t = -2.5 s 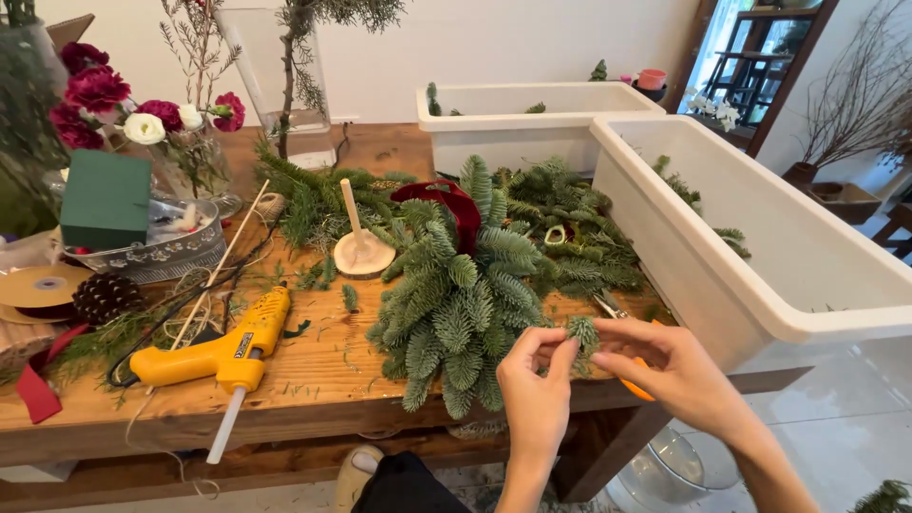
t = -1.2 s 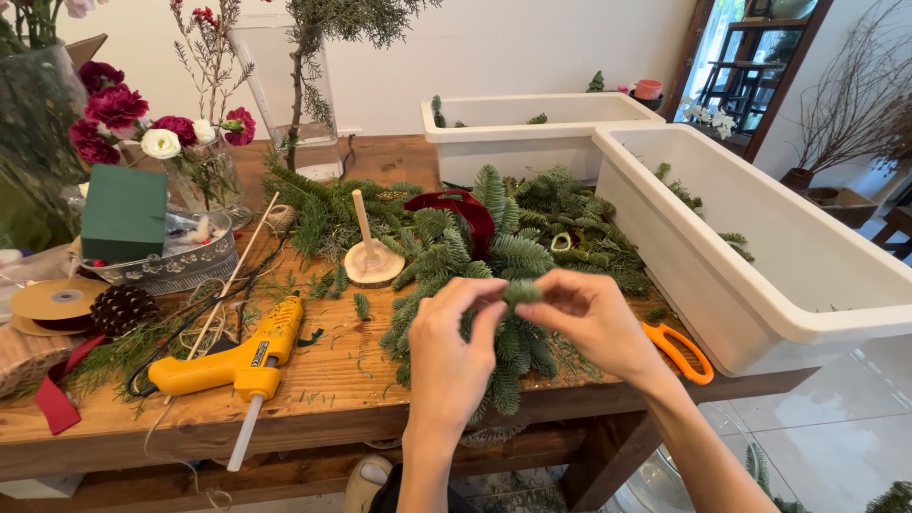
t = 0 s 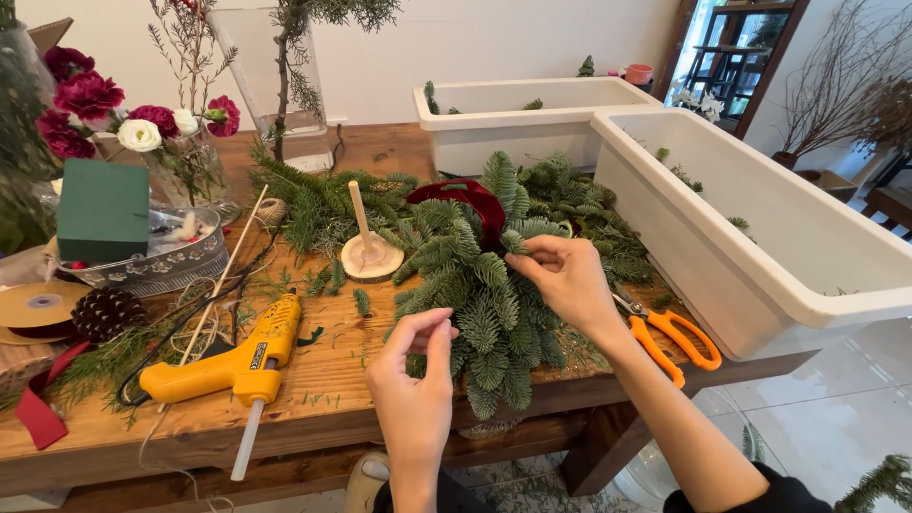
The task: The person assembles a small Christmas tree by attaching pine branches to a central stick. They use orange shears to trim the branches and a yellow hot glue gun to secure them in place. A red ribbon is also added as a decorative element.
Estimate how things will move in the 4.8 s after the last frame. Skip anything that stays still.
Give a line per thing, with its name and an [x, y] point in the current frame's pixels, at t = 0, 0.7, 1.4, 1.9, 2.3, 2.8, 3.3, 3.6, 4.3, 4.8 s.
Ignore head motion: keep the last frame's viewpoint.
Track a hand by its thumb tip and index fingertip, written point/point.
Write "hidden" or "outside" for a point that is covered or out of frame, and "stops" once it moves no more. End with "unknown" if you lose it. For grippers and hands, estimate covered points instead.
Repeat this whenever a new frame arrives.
small fir sprig: [514, 244] [568, 277] [507, 241] [503, 248] stops
left hand: [444, 326]/[457, 316] [559, 312]/[565, 327] [563, 362]/[542, 409] [553, 369]/[535, 415] [555, 370]/[545, 414] [556, 373]/[539, 419] [566, 375]/[552, 420] [561, 377]/[544, 422] [566, 378]/[558, 416] [562, 378]/[554, 418]
right hand: [506, 258]/[505, 256] [562, 300]/[581, 315] [512, 250]/[511, 248] [517, 258]/[511, 250] [510, 261]/[507, 254] [510, 261]/[508, 254] [511, 263]/[512, 267] [515, 264]/[509, 253] stops

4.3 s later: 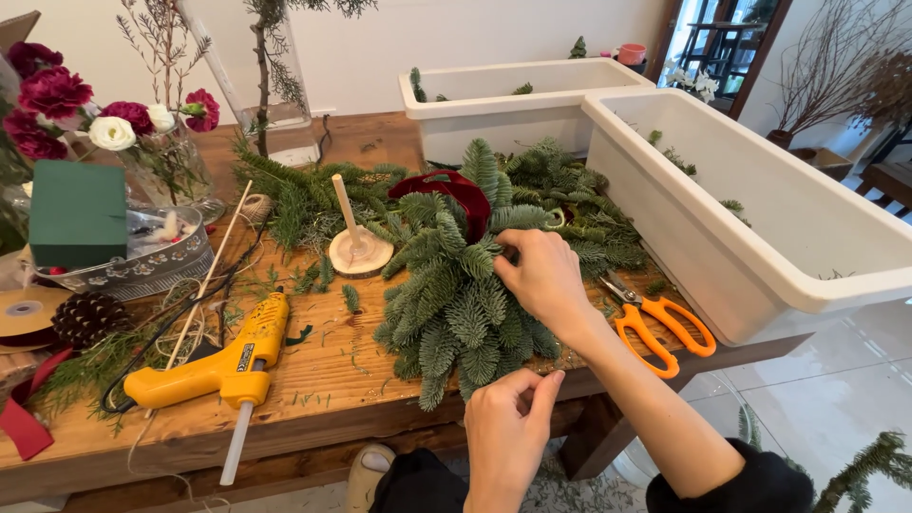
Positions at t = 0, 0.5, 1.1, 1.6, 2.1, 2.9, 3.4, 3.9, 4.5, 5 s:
small fir sprig: hidden hidden hidden hidden [505, 355] [612, 419] [643, 386] [633, 319] [642, 358] [515, 390]
left hand: [557, 372]/[549, 412] [553, 372]/[546, 413] [314, 280]/[317, 276] [330, 268]/[321, 272] [489, 367]/[486, 375] [629, 421]/[624, 424] [657, 391]/[644, 394] [652, 316]/[651, 318] [672, 352]/[669, 357] [534, 381]/[536, 381]
right hand: [499, 258]/[495, 244] [500, 255]/[499, 249] [566, 272]/[563, 258] [645, 326]/[636, 326] [572, 340]/[538, 304] [631, 420]/[626, 421] [659, 380]/[657, 386] [685, 327]/[673, 308] [665, 360]/[655, 366] [609, 359]/[591, 337]

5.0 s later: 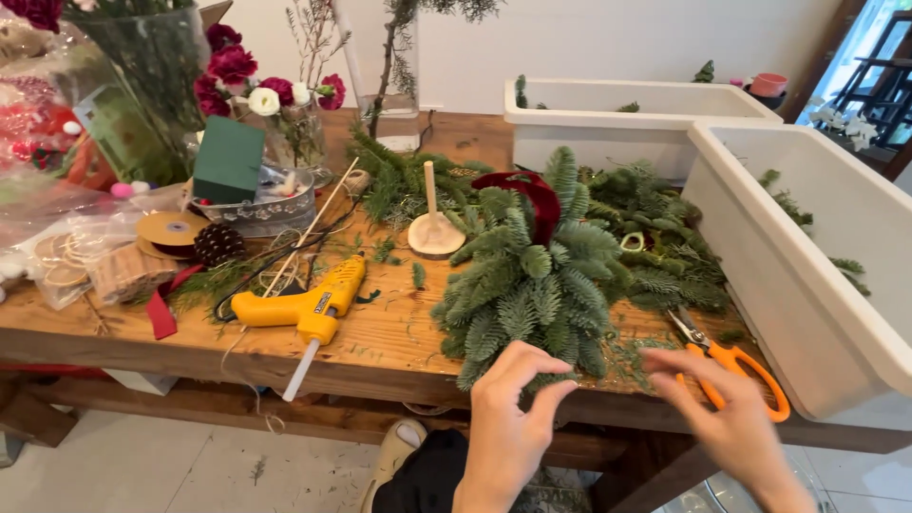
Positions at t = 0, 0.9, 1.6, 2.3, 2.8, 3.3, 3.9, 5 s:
small fir sprig: [549, 379] [567, 359] [559, 255] [616, 305] [722, 362] hidden hidden hidden
left hand: [569, 376]/[571, 376] [564, 368]/[554, 377] [496, 356]/[509, 347] [585, 340]/[581, 319] [657, 387]/[655, 398] [688, 375]/[689, 366] [687, 368]/[685, 368] [683, 373]/[687, 378]
right hand: [655, 382]/[641, 356] [574, 382]/[565, 343] [560, 271]/[567, 266] [598, 328]/[603, 343] [701, 378]/[721, 402] [693, 244]/[680, 236] [663, 169]/[665, 167] [684, 61]/[676, 56]

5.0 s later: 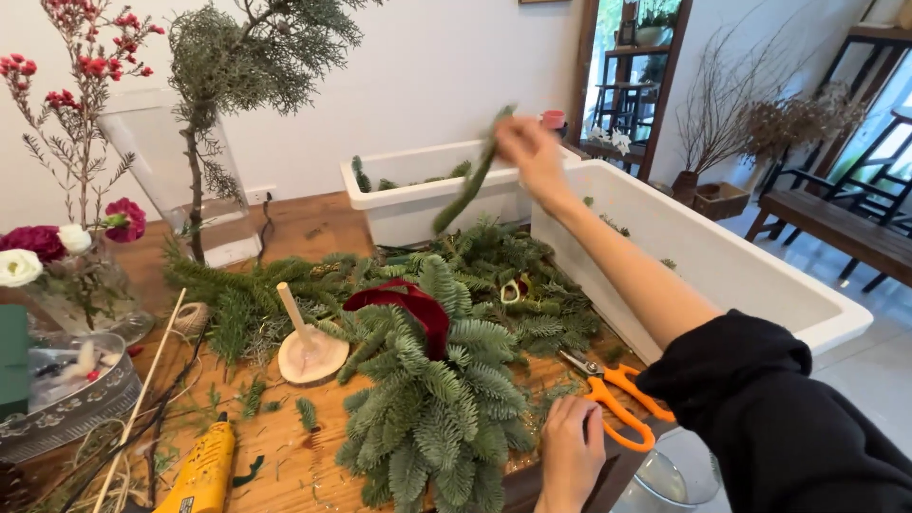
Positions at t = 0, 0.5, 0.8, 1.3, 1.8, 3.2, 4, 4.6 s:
short fir branch: hidden hidden hidden hidden [557, 263] [593, 305] [602, 340] [555, 336]
orange-handled shears: [608, 388] [608, 388] [608, 388] [608, 388] [608, 388] [608, 388] [623, 393] [668, 415]
left hand: [595, 410]/[599, 412] [592, 401]/[597, 408] [597, 403]/[596, 413] [596, 402]/[598, 408] [596, 406]/[598, 408] [603, 362]/[578, 332] [616, 345]/[611, 326] [579, 335]/[567, 325]
right hand: [501, 135]/[492, 131] [513, 279]/[521, 275] [465, 274]/[448, 259] [549, 270]/[540, 267] [557, 258]/[547, 251] [616, 264]/[617, 264] [636, 429]/[630, 372] [646, 409]/[642, 418]

